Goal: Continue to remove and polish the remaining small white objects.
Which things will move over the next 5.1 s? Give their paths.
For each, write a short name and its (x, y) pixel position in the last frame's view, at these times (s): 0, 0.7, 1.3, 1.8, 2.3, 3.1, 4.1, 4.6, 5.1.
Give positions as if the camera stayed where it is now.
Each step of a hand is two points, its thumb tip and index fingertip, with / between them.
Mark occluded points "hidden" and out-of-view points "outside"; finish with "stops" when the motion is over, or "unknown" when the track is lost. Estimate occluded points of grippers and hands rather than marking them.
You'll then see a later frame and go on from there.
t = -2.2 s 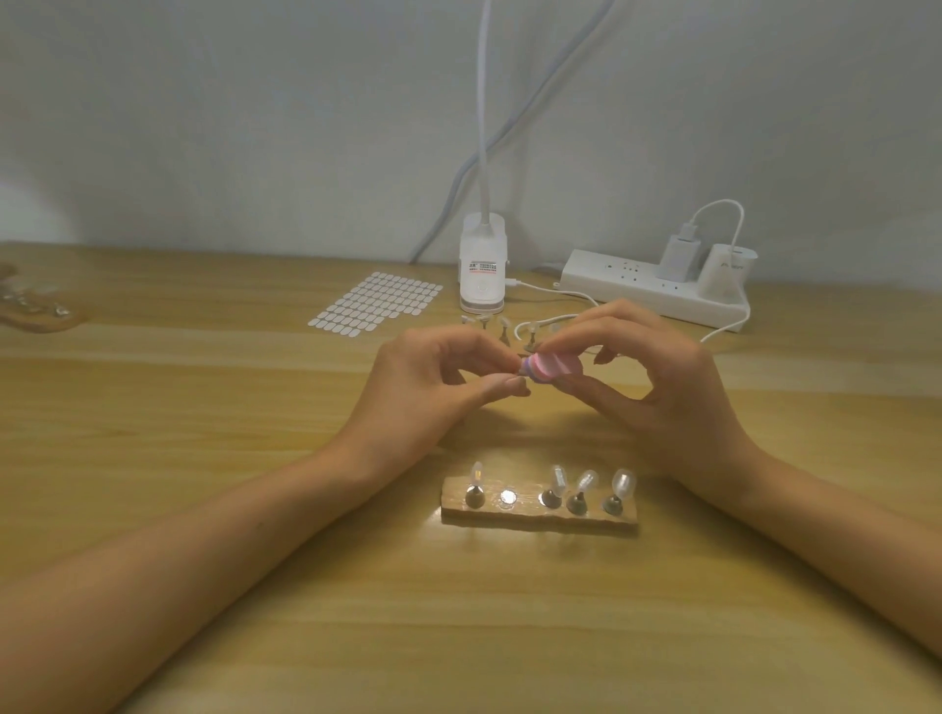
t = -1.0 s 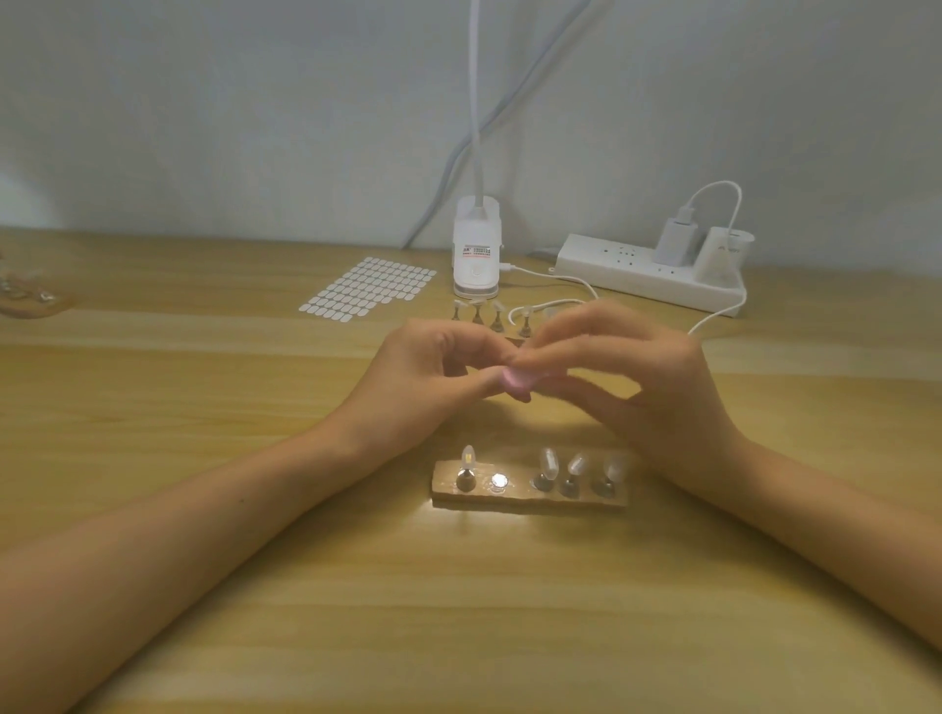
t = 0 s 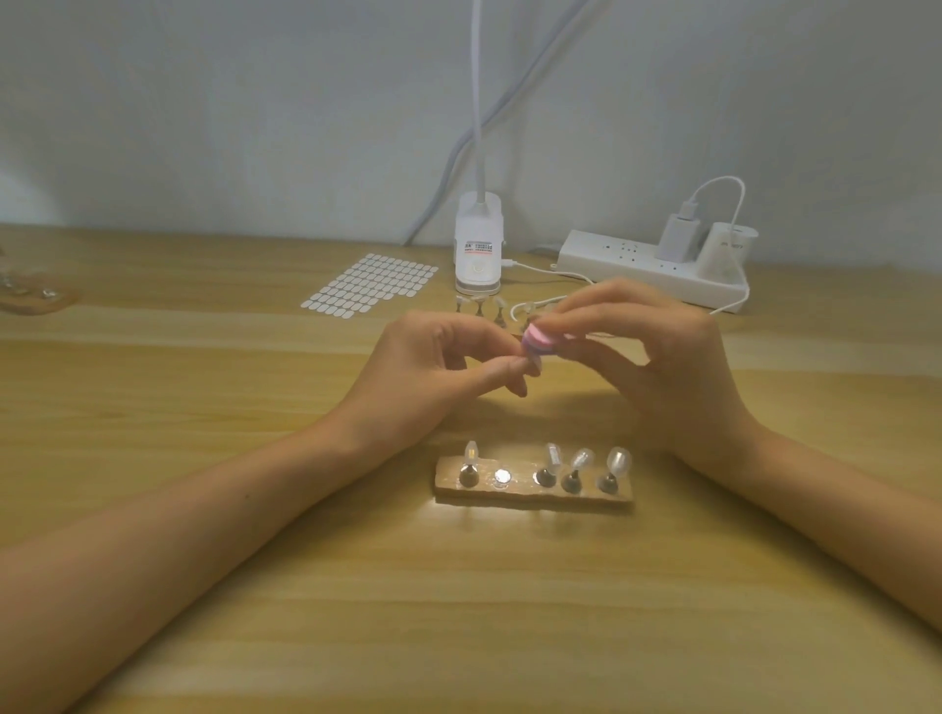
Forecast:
pink nail buffer block: (543, 340) (533, 357) (541, 348) (550, 339) (543, 352) (543, 341) (555, 339) (559, 340) (538, 362)

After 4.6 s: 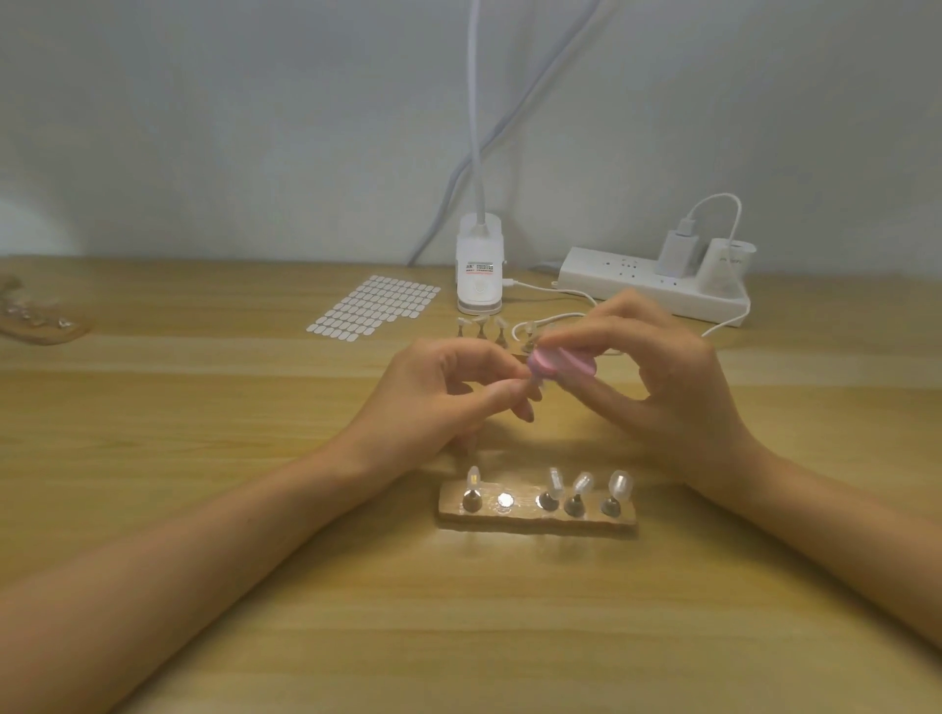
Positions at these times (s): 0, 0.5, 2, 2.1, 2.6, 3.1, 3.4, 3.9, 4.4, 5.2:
pink nail buffer block: (559, 362) (539, 384) (535, 384) (546, 364) (544, 384) (557, 359) (543, 381) (544, 381) (549, 372) (554, 353)
white nail tip on metal stand: (534, 378) hidden hidden (527, 381) (529, 378) (530, 375) (530, 376) (531, 378) (531, 380) (514, 351)
left hand: (527, 387)/(528, 398) (534, 388)/(537, 399) (538, 387)/(534, 397) (535, 387)/(537, 396) (537, 393)/(534, 401) (526, 386)/(527, 398) (525, 383)/(528, 394) (525, 389)/(527, 401) (528, 393)/(528, 406) (521, 367)/(523, 364)
right hand: (547, 372)/(537, 345) (539, 388)/(523, 359) (538, 386)/(521, 362) (543, 376)/(527, 353) (539, 389)/(529, 364) (547, 376)/(537, 352) (542, 380)/(532, 356) (547, 368)/(550, 362) (546, 369)/(557, 366) (554, 361)/(551, 352)

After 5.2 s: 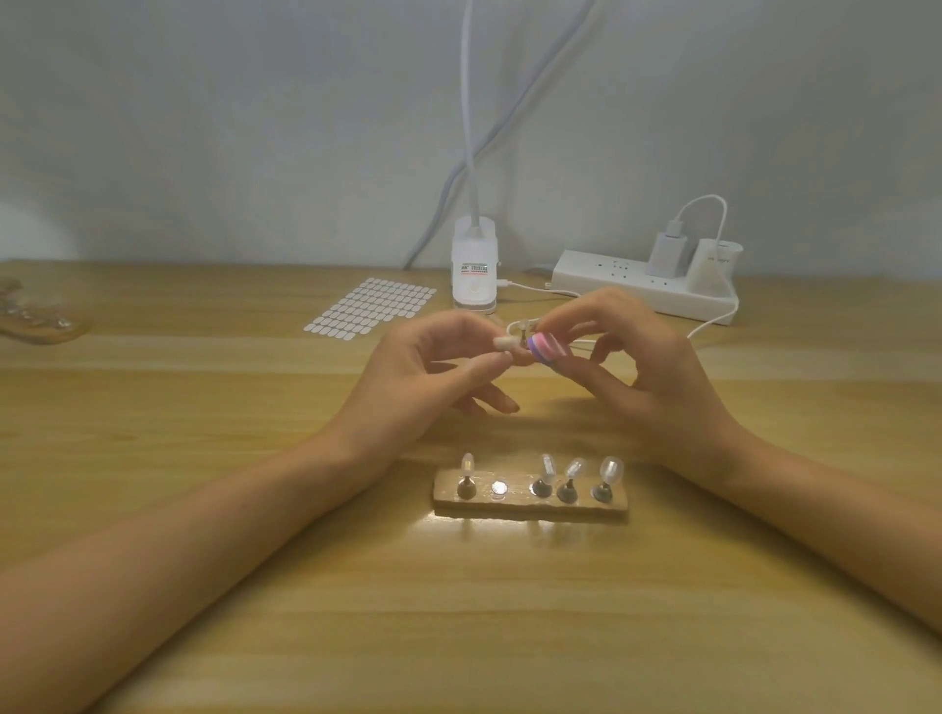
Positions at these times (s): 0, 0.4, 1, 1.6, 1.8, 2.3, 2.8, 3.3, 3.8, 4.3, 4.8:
pink nail buffer block: (546, 346) (552, 347) (529, 376) (534, 371) (538, 364) (530, 384) (523, 390) (539, 366) (543, 362) (541, 365) (552, 354)
white nail tip on metal stand: (506, 343) (510, 364) (512, 372) (515, 379) (515, 381) hidden hidden hidden (523, 379) (521, 380) (516, 359)
left hand: (514, 358)/(516, 355) (517, 384)/(509, 380) (523, 382)/(512, 384) (531, 390)/(516, 387) (523, 390)/(514, 387) (531, 388)/(518, 387) (531, 391)/(519, 385) (530, 394)/(521, 387) (530, 393)/(521, 388) (531, 394)/(523, 387) (518, 375)/(524, 370)
right hand: (546, 353)/(543, 345) (545, 356)/(537, 334) (527, 379)/(519, 357) (531, 381)/(521, 356) (535, 373)/(525, 347) (532, 383)/(519, 357) (528, 388)/(513, 363) (540, 375)/(526, 347) (541, 374)/(528, 348) (543, 373)/(530, 345) (551, 360)/(540, 336)

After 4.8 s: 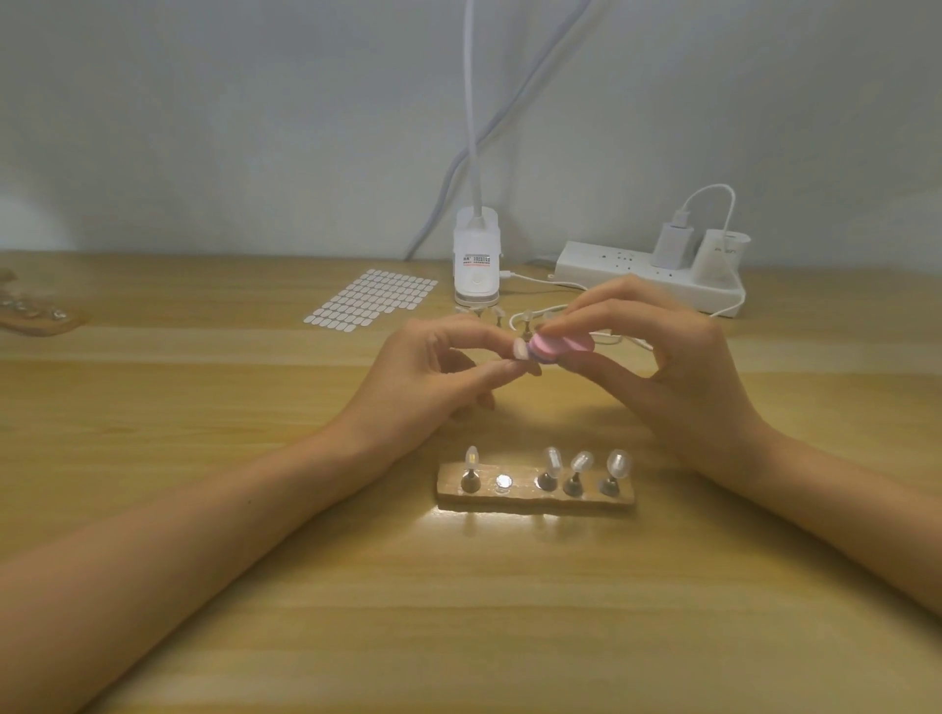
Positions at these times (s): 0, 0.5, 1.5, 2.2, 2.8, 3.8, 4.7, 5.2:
pink nail buffer block: (558, 346) (537, 367) (543, 373) (548, 359) (542, 373) (545, 360) (533, 382) (545, 353)
white nail tip on metal stand: (521, 350) hidden hidden (529, 379) hidden (530, 380) stops
left hand: (523, 367)/(529, 362) (531, 380)/(536, 376) (534, 383)/(537, 384) (533, 389)/(536, 388) (530, 390)/(531, 387) (530, 388)/(537, 383) (537, 386)/(537, 386) (534, 381)/(531, 385)
right hand: (557, 351)/(546, 327) (536, 370)/(527, 349) (541, 381)/(533, 357) (546, 371)/(535, 346) (540, 374)/(529, 353) (545, 367)/(533, 343) (533, 384)/(521, 362) (542, 368)/(531, 343)

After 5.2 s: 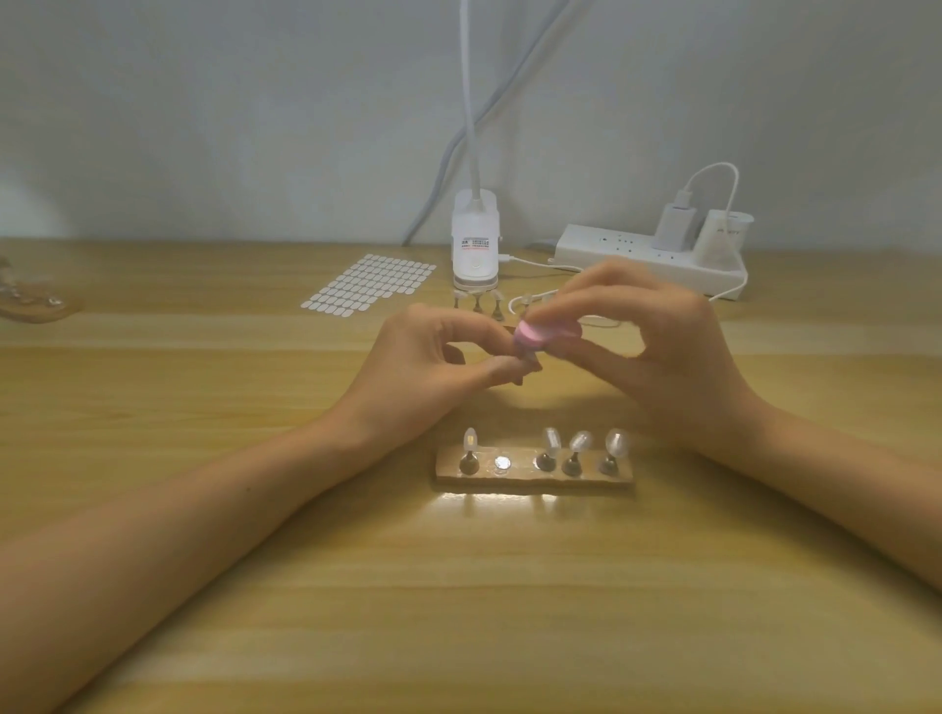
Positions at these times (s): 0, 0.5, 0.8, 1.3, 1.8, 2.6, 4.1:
pink nail buffer block: (545, 334) (563, 321) (564, 321) (543, 346) (546, 344) (553, 356) (559, 308)
white nail tip on metal stand: (528, 358) (515, 332) (508, 329) hidden hidden (456, 191) (503, 438)
left hand: (533, 363)/(530, 368) (525, 348)/(521, 347) (521, 333)/(525, 343) (524, 356)/(516, 358) (536, 364)/(517, 371) (491, 200)/(467, 189) (543, 454)/(543, 451)
right hand: (541, 350)/(530, 324) (560, 328)/(549, 310) (562, 327)/(550, 305) (540, 351)/(534, 331) (541, 355)/(536, 333) (551, 366)/(543, 342) (559, 313)/(555, 307)

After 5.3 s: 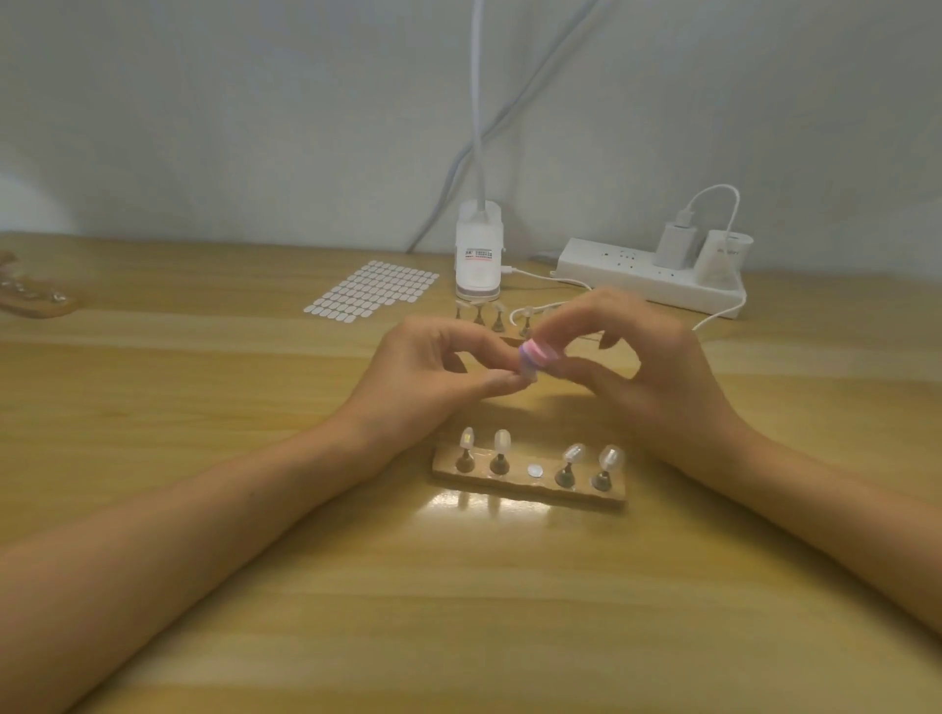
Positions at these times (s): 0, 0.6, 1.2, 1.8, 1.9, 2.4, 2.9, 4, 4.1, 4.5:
pink nail buffer block: (539, 355) (558, 350) (558, 350) (543, 370) (557, 345) (559, 349) (559, 348) (559, 351) (558, 364) (564, 347)

